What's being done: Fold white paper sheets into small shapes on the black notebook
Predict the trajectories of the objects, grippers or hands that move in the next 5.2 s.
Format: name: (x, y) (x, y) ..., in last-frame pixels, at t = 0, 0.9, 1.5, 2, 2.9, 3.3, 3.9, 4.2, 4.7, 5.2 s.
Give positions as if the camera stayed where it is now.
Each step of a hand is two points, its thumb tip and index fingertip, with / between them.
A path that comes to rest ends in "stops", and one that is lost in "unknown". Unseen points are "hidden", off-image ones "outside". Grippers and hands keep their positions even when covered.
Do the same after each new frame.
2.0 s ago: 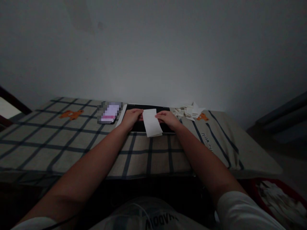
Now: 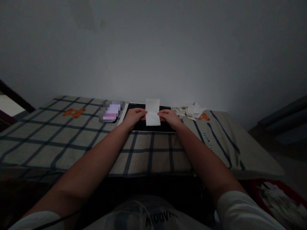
white paper sheet: (153, 112) (153, 112) (153, 111) (152, 108) (154, 106) stops

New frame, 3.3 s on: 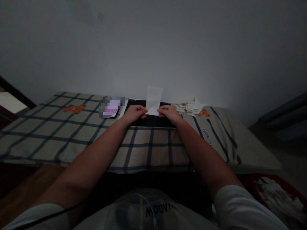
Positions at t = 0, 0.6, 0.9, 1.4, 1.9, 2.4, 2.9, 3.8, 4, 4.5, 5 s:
white paper sheet: (153, 101) (153, 101) (153, 101) (153, 100) (153, 101) (153, 101) (154, 100) (153, 100) (153, 101) (153, 106) (151, 109)

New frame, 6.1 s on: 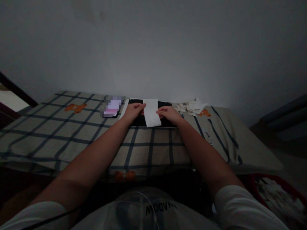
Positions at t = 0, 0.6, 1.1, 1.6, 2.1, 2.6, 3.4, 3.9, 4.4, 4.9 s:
white paper sheet: (152, 112) (151, 114) (152, 109) (149, 109) (149, 113) (148, 117) (151, 115) (152, 116) stops
left hand: (147, 105)/(146, 108) (142, 103)/(144, 106) (146, 105)/(147, 107) (144, 107)/(145, 108) (146, 111)/(148, 111) (149, 114)/(150, 109) (152, 118)/(153, 107) (149, 114)/(149, 103) (149, 111)/(148, 103) (148, 111)/(147, 105)
right hand: (157, 113)/(156, 113) (157, 113)/(156, 114) (158, 110)/(158, 111) (160, 108)/(158, 106) (155, 118)/(153, 118) (152, 123)/(153, 122) (155, 115)/(155, 115) (156, 112)/(155, 110) (154, 115)/(155, 115) (155, 115)/(155, 115)

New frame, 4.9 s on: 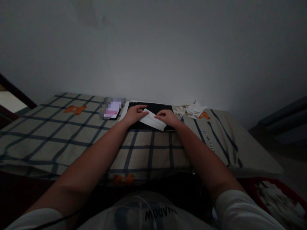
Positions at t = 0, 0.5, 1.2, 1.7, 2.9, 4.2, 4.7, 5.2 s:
left hand: (149, 113)/(147, 107) (148, 115)/(148, 106) (148, 114)/(149, 110) (147, 115)/(148, 112) (151, 117)/(151, 119) (150, 120)/(151, 121) (150, 120)/(149, 122) (150, 116)/(148, 118)
right hand: (155, 117)/(156, 118) (156, 118)/(156, 118) (156, 117)/(155, 118) (157, 117)/(156, 118) (156, 117)/(155, 117) (158, 114)/(157, 115) (157, 115)/(157, 117) (161, 109)/(161, 109)

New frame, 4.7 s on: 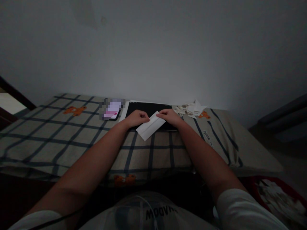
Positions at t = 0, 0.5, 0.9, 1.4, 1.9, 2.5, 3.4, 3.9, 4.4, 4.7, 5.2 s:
white paper sheet: (151, 126) (152, 120) (152, 118) (154, 119) (154, 120) (154, 121) (154, 123) (153, 124) (153, 121) (154, 119) (154, 118)
left hand: (150, 120)/(149, 122) (150, 116)/(148, 118) (151, 114)/(150, 115) (154, 116)/(151, 118) (154, 117)/(152, 119) (154, 117)/(151, 120) (152, 114)/(151, 114) (153, 115)/(152, 116) (151, 112)/(149, 112) (152, 115)/(151, 115) (152, 115)/(151, 116)
right hand: (157, 115)/(157, 117) (161, 109)/(160, 109) (157, 110)/(157, 113) (156, 110)/(156, 112) (156, 110)/(157, 112) (155, 112)/(157, 113) (154, 113)/(155, 114) (155, 109)/(156, 114) (153, 113)/(154, 115) stops

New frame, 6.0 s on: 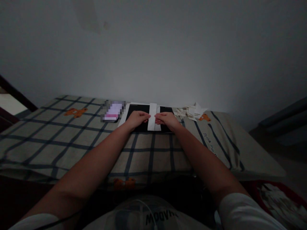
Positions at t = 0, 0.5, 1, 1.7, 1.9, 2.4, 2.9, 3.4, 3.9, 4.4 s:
white paper sheet: (154, 118) (154, 116) (154, 114) (154, 112) (153, 111) (152, 110) (153, 111) (152, 113) (153, 118) (153, 119)

